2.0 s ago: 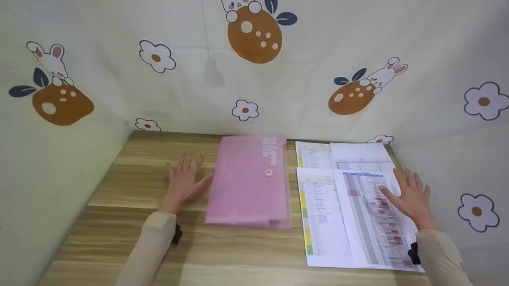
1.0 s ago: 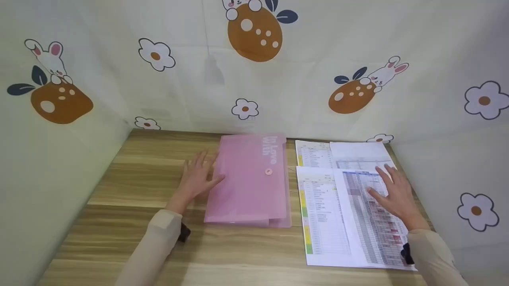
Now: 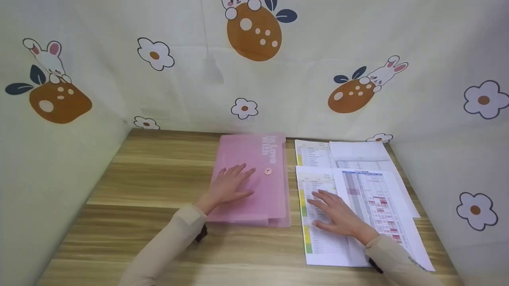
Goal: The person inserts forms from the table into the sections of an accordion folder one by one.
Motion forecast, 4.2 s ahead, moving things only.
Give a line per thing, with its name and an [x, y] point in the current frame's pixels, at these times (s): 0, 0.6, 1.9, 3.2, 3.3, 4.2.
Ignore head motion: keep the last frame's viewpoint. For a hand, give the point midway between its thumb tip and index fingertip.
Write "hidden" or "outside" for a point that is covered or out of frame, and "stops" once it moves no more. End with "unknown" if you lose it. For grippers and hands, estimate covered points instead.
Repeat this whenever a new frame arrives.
right hand: [308, 214] [290, 231] [287, 236] stops

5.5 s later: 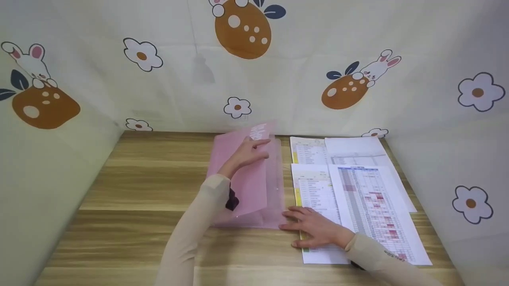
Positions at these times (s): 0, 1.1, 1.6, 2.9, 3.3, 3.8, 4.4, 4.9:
right hand: [283, 238] [283, 238] [283, 237] [299, 210] [320, 191] [346, 178] [371, 186] [382, 194]

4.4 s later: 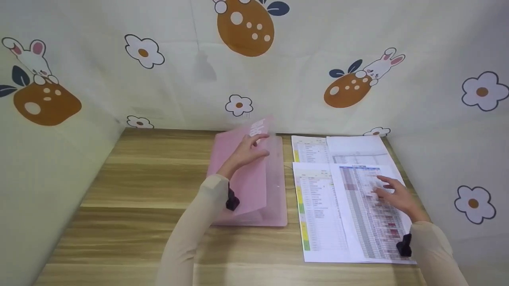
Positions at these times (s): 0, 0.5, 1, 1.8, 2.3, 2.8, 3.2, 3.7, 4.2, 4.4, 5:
form with blue header and red cells: [375, 209] [375, 209] [375, 209] [375, 208] [374, 208] [371, 201] [365, 185] [358, 171] [354, 162] [352, 158] [348, 149]
right hand: [373, 186] [384, 193] [389, 199] [394, 198] [397, 193] [394, 182] [392, 171] [388, 164] [386, 157] [384, 155] [378, 153]

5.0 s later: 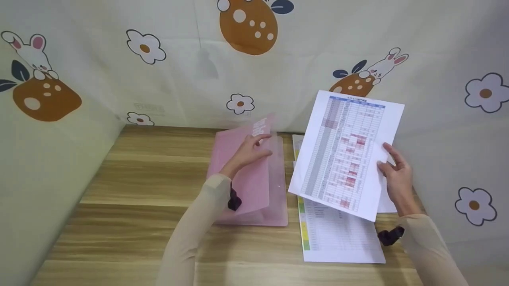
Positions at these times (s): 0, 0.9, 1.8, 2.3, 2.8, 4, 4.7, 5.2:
form with blue header and red cells: [348, 152] [336, 150] [313, 166] [302, 170] [296, 170] [281, 167] [277, 168] [278, 170]
right hand: [378, 155] [365, 157] [342, 167] [330, 170] [324, 167] [308, 155] [295, 156] [292, 165]

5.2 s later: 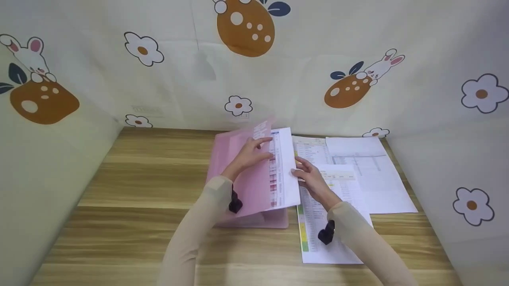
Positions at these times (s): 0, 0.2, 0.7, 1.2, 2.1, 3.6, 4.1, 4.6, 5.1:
right hand: [290, 166] [290, 174] [291, 183] [280, 181] [269, 182] [312, 172] [331, 174] [349, 182] [359, 192]

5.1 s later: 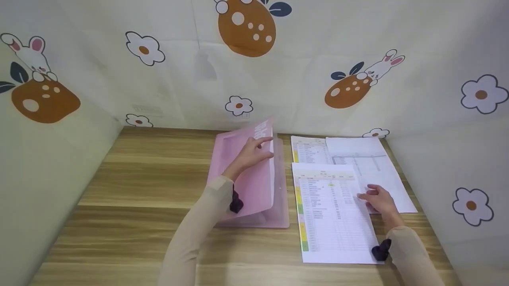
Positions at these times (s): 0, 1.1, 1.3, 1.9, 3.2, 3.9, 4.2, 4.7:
form with yellow-green side stripe: [334, 211] [334, 209] [334, 209] [333, 205] [335, 172] [346, 154] [351, 149] [345, 151]
right hand: [359, 192] [359, 191] [359, 192] [357, 189] [366, 168] [376, 159] [380, 158] [373, 162]

